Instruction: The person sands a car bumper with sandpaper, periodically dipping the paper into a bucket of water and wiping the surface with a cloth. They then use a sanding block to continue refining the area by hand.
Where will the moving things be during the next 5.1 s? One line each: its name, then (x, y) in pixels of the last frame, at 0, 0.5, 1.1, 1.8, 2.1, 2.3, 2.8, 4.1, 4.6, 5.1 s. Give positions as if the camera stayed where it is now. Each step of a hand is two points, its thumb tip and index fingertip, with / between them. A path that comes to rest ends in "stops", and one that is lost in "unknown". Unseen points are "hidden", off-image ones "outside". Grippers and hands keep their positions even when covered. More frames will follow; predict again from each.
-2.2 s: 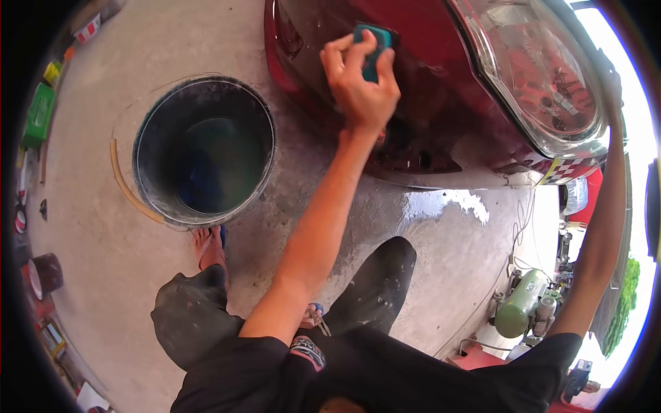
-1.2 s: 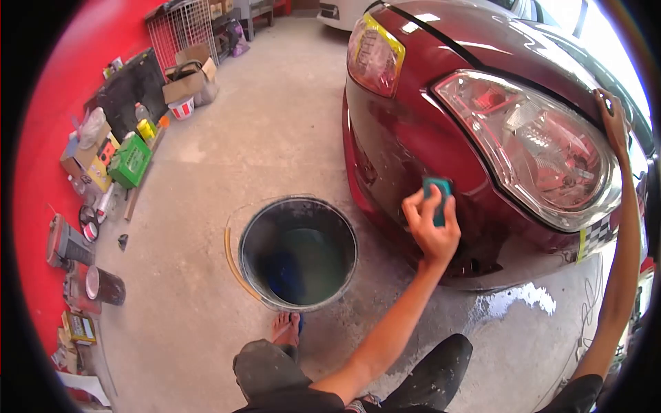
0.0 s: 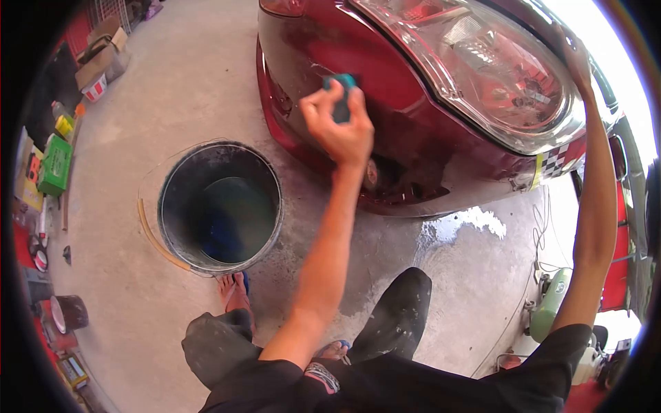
teal sanding block with sandpaper: (341, 95) (346, 101) (337, 92) (315, 81) (360, 114) (328, 89) (370, 122) (310, 81) (350, 125) (369, 146)
left hand: (359, 95)/(344, 93) (360, 97)/(343, 90) (358, 93)/(342, 86) (337, 85)/(322, 81) (371, 109)/(356, 102) (341, 89)/(328, 87) (368, 106)/(354, 98) (325, 83)/(313, 83) (359, 119)/(345, 112) (379, 138)/(364, 130)
right hand: (556, 27)/(555, 22) (558, 27)/(557, 25) (558, 31)/(559, 24) (560, 31)/(563, 27) (564, 35)/(567, 27) (565, 38)/(568, 31) (565, 35)/(567, 28) (552, 24)/(559, 33) (554, 26)/(560, 35) (556, 24)/(559, 28)

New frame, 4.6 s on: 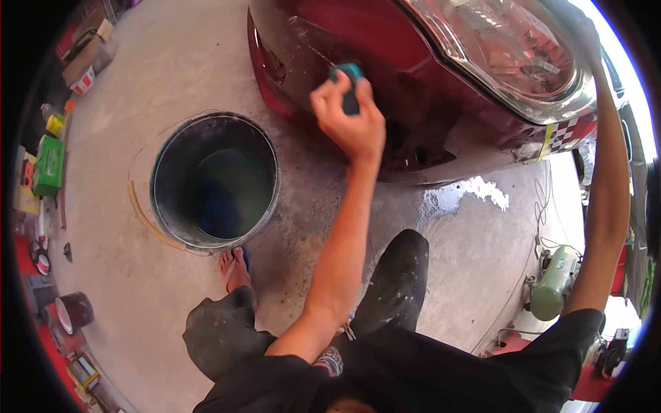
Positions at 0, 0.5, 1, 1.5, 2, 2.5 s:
teal sanding block with sandpaper: (348, 86) (370, 108) (310, 66) (343, 89) (348, 86) (305, 58)
left hand: (359, 79)/(343, 72) (380, 99)/(364, 91) (330, 70)/(311, 64) (352, 87)/(334, 79) (357, 84)/(341, 77) (323, 60)/(308, 57)

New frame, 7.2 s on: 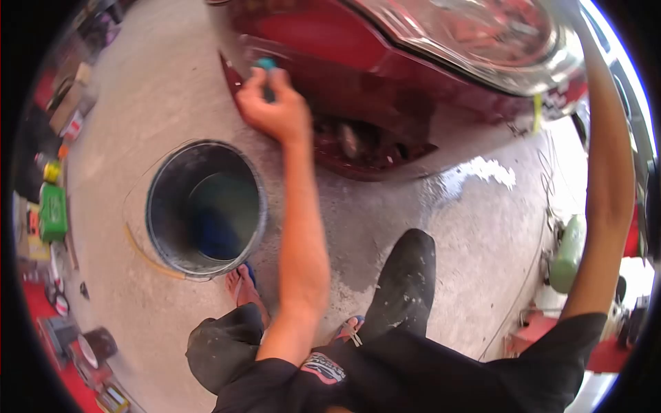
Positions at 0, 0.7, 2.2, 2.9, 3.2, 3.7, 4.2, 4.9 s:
teal sanding block with sandpaper: (266, 75) (246, 70) (258, 60) (266, 62) (311, 89) (253, 64) (277, 80) (231, 54)
left hand: (278, 71)/(261, 71) (252, 65)/(242, 68) (274, 53)/(259, 54) (278, 57)/(260, 56) (326, 83)/(304, 76) (263, 61)/(249, 61) (290, 73)/(272, 75) (236, 61)/(226, 56)

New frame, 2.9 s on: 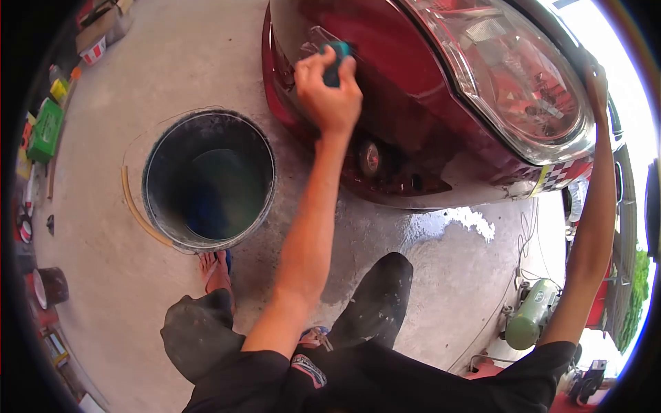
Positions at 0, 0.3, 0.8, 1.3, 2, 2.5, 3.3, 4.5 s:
teal sanding block with sandpaper: (336, 61) (371, 102) (320, 57) (339, 81) (304, 39) (332, 46) (387, 65) (341, 30)
left hand: (349, 61)/(332, 53) (385, 102)/(370, 89) (330, 58)/(317, 53) (353, 79)/(335, 74) (307, 47)/(296, 38) (228, 183)/(220, 172) (390, 72)/(387, 59) (360, 34)/(336, 32)

